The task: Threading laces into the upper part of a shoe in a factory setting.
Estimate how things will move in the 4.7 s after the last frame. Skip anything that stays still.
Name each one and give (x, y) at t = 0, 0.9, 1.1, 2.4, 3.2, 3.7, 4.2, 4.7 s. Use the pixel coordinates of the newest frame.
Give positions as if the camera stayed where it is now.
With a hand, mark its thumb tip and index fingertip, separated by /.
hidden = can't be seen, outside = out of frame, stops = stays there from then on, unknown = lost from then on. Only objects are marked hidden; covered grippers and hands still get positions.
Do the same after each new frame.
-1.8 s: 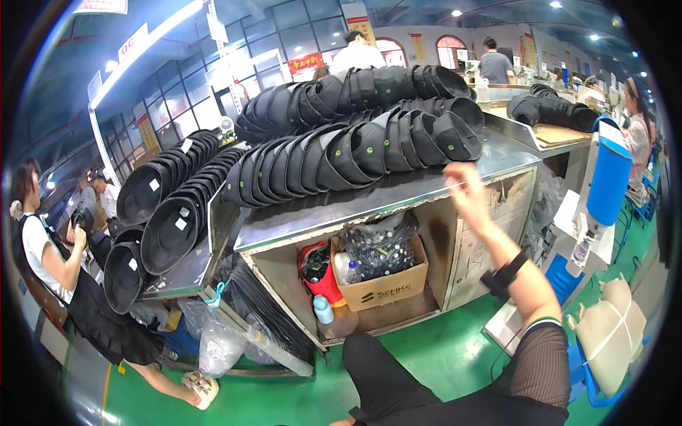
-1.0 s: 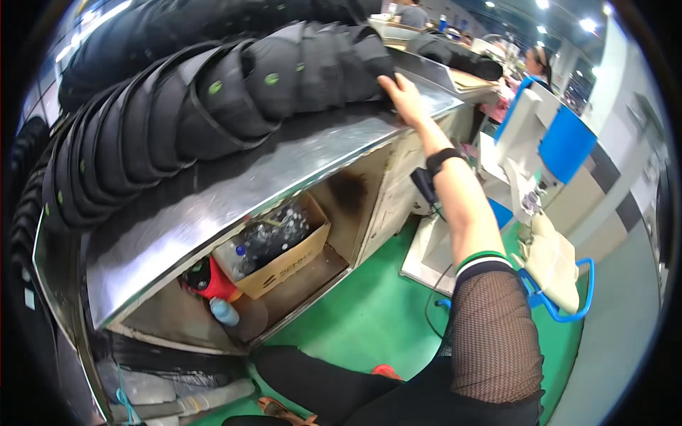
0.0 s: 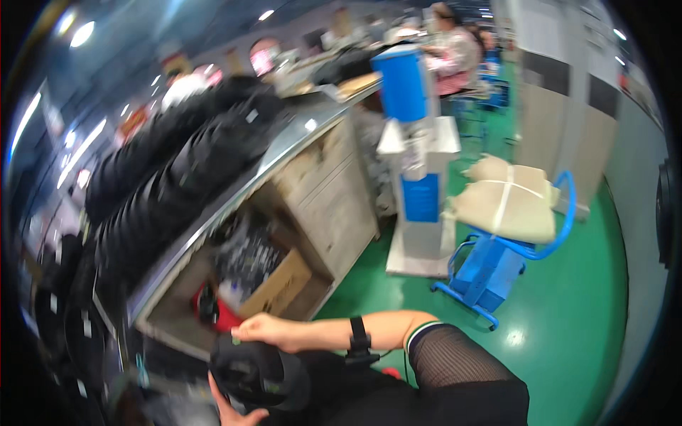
gray and black shoe upper with green accents: (259, 376) (253, 408) (249, 411) stops
gray shoelace: hidden hidden hidden hidden (170, 367) outside (303, 422) outside
left hand: (269, 414)/(209, 371) (233, 405)/(229, 406) (212, 413)/(210, 410) (181, 367)/(184, 360) (192, 396)/(193, 392) outside unknown
right hand: (232, 333)/(235, 342) (221, 376)/(216, 363) (162, 346)/(162, 338) (146, 324)/(149, 319) (165, 351)/(164, 347) (279, 384)/(282, 383) (310, 258)/(305, 257) (272, 328)/(272, 329)

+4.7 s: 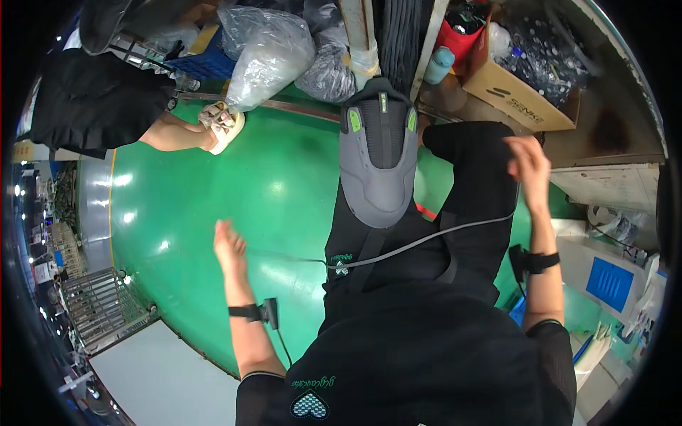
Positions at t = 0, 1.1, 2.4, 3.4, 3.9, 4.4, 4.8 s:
gray shoelace: (378, 258) (378, 256) (378, 253) (372, 247) (365, 254) stops
left hand: (213, 231)/(225, 227) (365, 101)/(360, 98) (362, 173)/(357, 172) (368, 162)/(370, 149) (371, 162)/(365, 154) (358, 164)/(356, 152) (364, 152)/(359, 150)
right hand: (519, 144)/(512, 141) (408, 172)/(411, 175) (412, 167)/(418, 161) (397, 156)/(401, 154) (407, 154)/(405, 152) (399, 153)/(401, 154) (404, 162)/(399, 154)

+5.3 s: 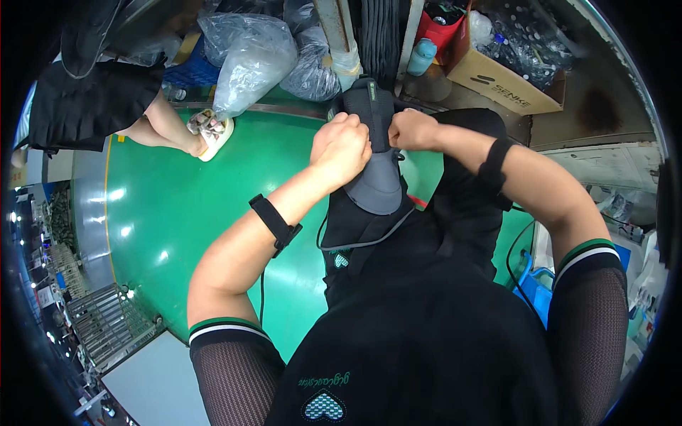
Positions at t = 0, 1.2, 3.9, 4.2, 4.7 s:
gray shoelace: (364, 244) (367, 241) (367, 164) stops
left hand: (367, 142)/(359, 141) (369, 145)/(365, 144) (294, 179)/(291, 180) (343, 165)/(339, 166) (346, 158)/(341, 160)
right hand: (394, 142)/(395, 143) (384, 124)/(388, 130) (404, 146)/(406, 146) (400, 150)/(404, 151) (404, 152)/(403, 142)

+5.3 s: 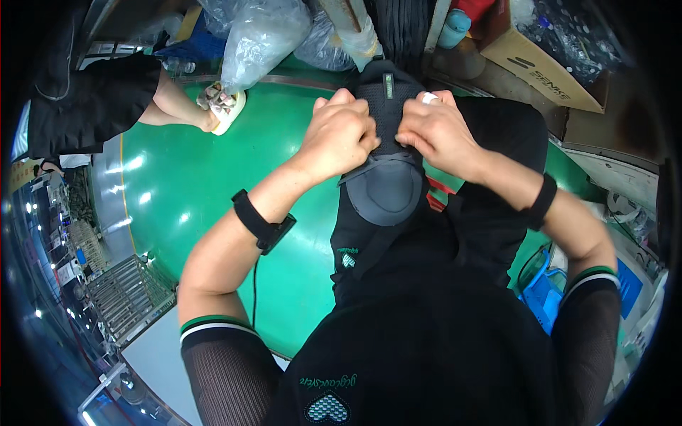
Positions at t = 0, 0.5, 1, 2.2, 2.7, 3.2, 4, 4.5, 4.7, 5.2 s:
gray shoelace: (386, 159) (385, 158) (381, 147) (386, 151) (390, 152) (383, 155) (398, 155) (401, 149) stops
left hand: (376, 142)/(366, 141) (396, 163)/(387, 123) (181, 195)/(184, 190) (345, 148)/(342, 146) (358, 138)/(354, 143) (349, 143)/(348, 132) (385, 132)/(378, 124) (379, 123)/(380, 117) (372, 122)/(372, 118) (388, 113)/(388, 108)
right hand: (404, 152)/(412, 150) (412, 133)/(393, 131) (563, 122)/(557, 114) (426, 135)/(430, 138) (436, 132)/(429, 115) (425, 140)/(427, 130) (381, 261)/(390, 255) (430, 156)/(419, 151) (430, 145)/(424, 139) (418, 122)/(416, 120)

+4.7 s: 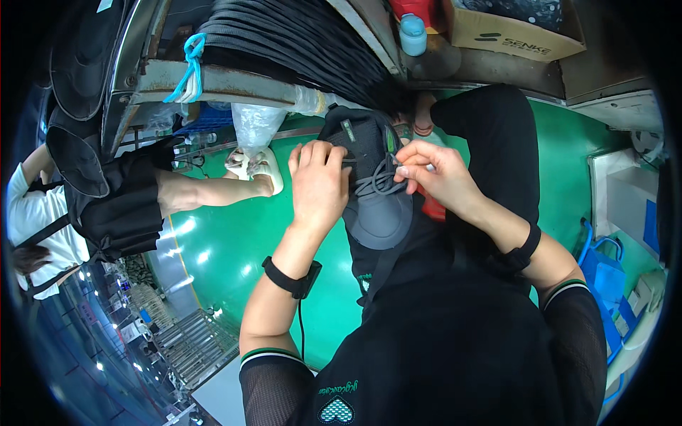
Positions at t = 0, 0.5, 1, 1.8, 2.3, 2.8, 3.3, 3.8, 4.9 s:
gray shoelace: (377, 180) (377, 178) (369, 183) (372, 178) (365, 181) (371, 175) (363, 180) (362, 175) (360, 182)
left hand: (347, 165)/(345, 161) (359, 151)/(357, 147) (346, 156)/(341, 152) (348, 167)/(344, 168) (266, 185)/(264, 184) (355, 188)/(349, 175) (336, 191)/(326, 180) (221, 244)/(222, 237) (320, 174)/(312, 178)
right hand: (398, 169)/(392, 165) (382, 152)/(378, 151) (372, 157)/(370, 156) (376, 146)/(376, 142) (484, 77)/(483, 75) (386, 175)/(402, 178) (413, 147)/(408, 137) (412, 126)/(400, 121) (399, 142)/(385, 130)

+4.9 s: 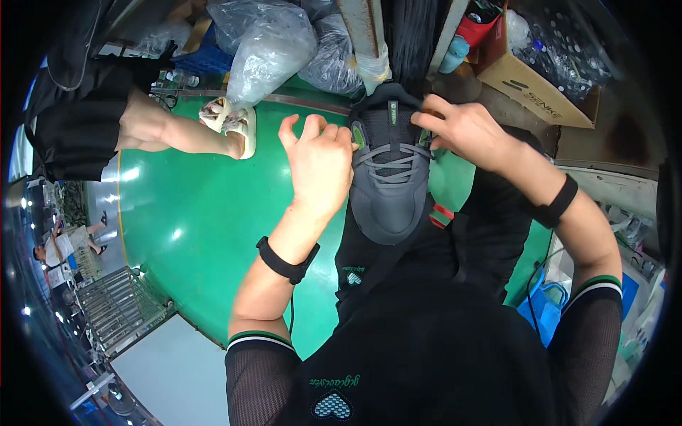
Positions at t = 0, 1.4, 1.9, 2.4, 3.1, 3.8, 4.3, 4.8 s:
left hand: (350, 142)/(341, 143) (367, 117)/(369, 120) (288, 135)/(288, 119) (355, 132)/(352, 138) (354, 142)/(347, 145) (356, 138)/(357, 122) (362, 136)/(363, 120) (379, 140)/(371, 128)
right hand: (438, 141)/(433, 126) (389, 134)/(387, 147) (512, 117)/(500, 104) (433, 138)/(433, 140) (422, 138)/(428, 122) (382, 92)/(388, 96) (381, 113)/(383, 113) (396, 125)/(392, 119)

